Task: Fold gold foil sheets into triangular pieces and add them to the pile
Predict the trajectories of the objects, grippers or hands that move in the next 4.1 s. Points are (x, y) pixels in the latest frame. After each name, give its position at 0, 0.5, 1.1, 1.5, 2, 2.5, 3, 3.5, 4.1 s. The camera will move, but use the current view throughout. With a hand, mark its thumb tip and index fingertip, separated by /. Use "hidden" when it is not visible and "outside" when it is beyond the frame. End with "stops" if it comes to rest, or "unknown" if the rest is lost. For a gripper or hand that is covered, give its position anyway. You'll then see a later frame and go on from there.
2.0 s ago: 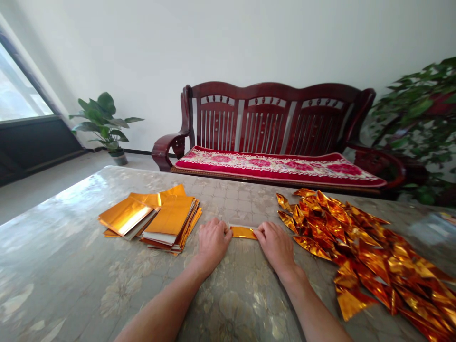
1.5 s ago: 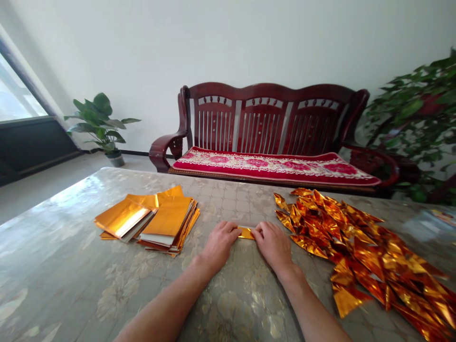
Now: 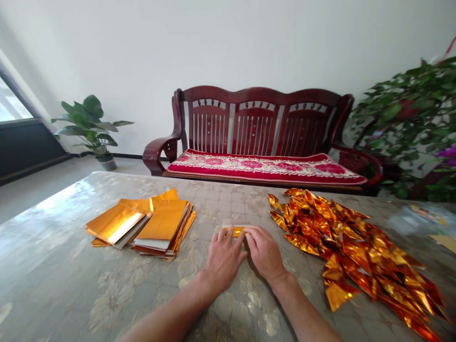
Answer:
left hand: (245, 251)/(245, 233) (232, 250)/(235, 234) (236, 255)/(237, 247) (217, 241)/(231, 235) (226, 238)/(236, 238) (221, 237)/(236, 235) (230, 240)/(236, 241) (227, 235)/(233, 238) (228, 237)/(231, 241)
right hand: (250, 234)/(243, 233) (235, 253)/(235, 234) (246, 241)/(240, 231) (242, 242)/(236, 236) (240, 240)/(237, 242) (237, 241)/(237, 243) (239, 238)/(239, 243) stops

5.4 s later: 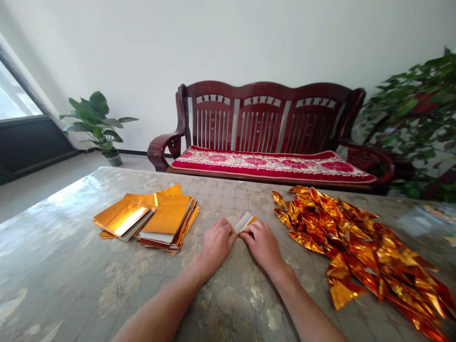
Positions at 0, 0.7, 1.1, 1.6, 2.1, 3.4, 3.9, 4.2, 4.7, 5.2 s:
folded gold foil sheet: (242, 225) (242, 226) (242, 225) (242, 226) (242, 226) (243, 228) (244, 228) (245, 227) (247, 233) (250, 240)
left hand: (235, 233)/(233, 237) (233, 233)/(232, 237) (233, 233)/(231, 237) (233, 232)/(231, 237) (232, 232)/(230, 236) (237, 250)/(239, 250) (243, 244)/(243, 248) (245, 240)/(245, 242) (248, 249)/(249, 248) (251, 257)/(251, 255)
right hand: (243, 232)/(246, 236) (245, 231)/(248, 235) (244, 229)/(248, 234) (245, 229)/(248, 234) (245, 229)/(248, 234) (246, 231)/(250, 232) (248, 231)/(247, 230) (251, 229)/(246, 229) (257, 228)/(251, 227) (257, 230)/(256, 230)

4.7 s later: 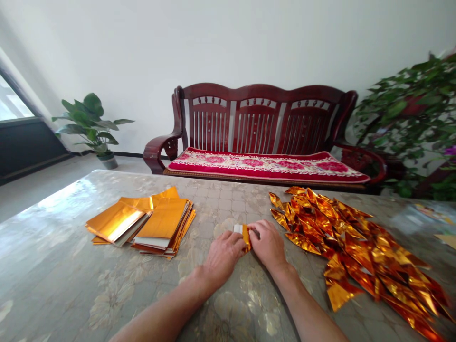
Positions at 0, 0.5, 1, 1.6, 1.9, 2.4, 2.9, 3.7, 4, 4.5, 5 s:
folded gold foil sheet: (244, 236) (247, 243) (250, 246) (250, 249) (249, 250) (248, 252) stops
left hand: (245, 251)/(246, 250) (249, 260)/(248, 257) (250, 264)/(250, 258) (249, 265)/(251, 252) (247, 264)/(250, 252) (248, 261)/(248, 252) (247, 262)/(248, 252) (247, 264)/(248, 252) (247, 265)/(248, 252) (246, 265)/(247, 250) (248, 264)/(248, 241)
right hand: (253, 230)/(248, 229) (254, 232)/(253, 232) (256, 234)/(254, 236) (253, 236)/(252, 238) (254, 236)/(251, 239) (254, 237)/(250, 239) (255, 240)/(247, 238) (254, 243)/(247, 243) stops

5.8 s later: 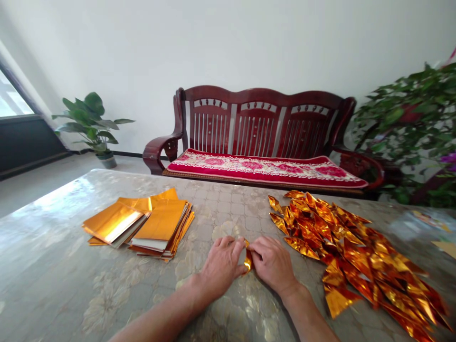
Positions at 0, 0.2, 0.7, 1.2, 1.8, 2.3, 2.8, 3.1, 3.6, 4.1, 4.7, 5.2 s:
folded gold foil sheet: (247, 256) (248, 256) (248, 256) (248, 256) (248, 257) (248, 259) (249, 257) (249, 256) (249, 256) (248, 254) (243, 246) (244, 244)
left hand: (247, 269)/(248, 244) (247, 269)/(248, 245) (247, 270)/(248, 248) (247, 270)/(248, 249) (247, 268)/(246, 250) (247, 269)/(247, 249) (247, 268)/(247, 251) (247, 267)/(249, 252) (250, 265)/(251, 255) (247, 266)/(251, 254) (233, 249)/(245, 244) (233, 248)/(245, 246)
right hand: (255, 248)/(249, 252) (254, 248)/(248, 252) (257, 251)/(249, 254) (258, 248)/(248, 246) (254, 245)/(244, 241) (251, 245)/(247, 247) (255, 243)/(245, 240) (252, 242)/(245, 241) (251, 242)/(244, 238) (254, 242)/(246, 242) (255, 244)/(251, 244) (254, 246)/(252, 243)

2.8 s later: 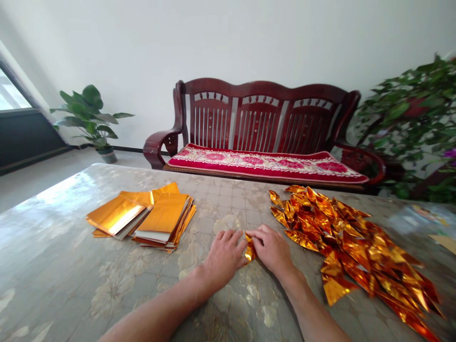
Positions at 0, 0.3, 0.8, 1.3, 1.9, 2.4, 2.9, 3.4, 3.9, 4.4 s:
folded gold foil sheet: (249, 249) (250, 248) (250, 248) (249, 246) (244, 239) (245, 237) stops
left hand: (247, 259)/(248, 243) (248, 258)/(250, 244) (250, 256)/(252, 247) (247, 258)/(251, 246) (234, 242)/(246, 236) (234, 241)/(246, 238) (240, 249)/(244, 246) (241, 253)/(250, 248) stops

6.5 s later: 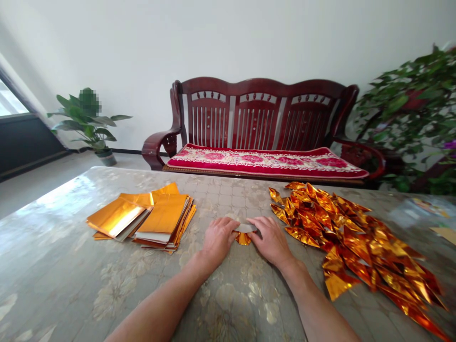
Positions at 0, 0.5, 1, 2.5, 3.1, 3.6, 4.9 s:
folded gold foil sheet: (244, 235) (243, 235) (243, 237) (243, 244) stops
left hand: (236, 233)/(240, 227) (234, 233)/(236, 222) (235, 235)/(235, 220) (236, 239)/(234, 241) (235, 247)/(235, 247) (234, 255)/(237, 247) (236, 244)/(234, 243)
right hand: (252, 230)/(247, 220) (254, 232)/(249, 226) (255, 234)/(250, 229) (249, 238)/(252, 241) (251, 240)/(250, 243) (251, 240)/(259, 247) (252, 243)/(250, 241)

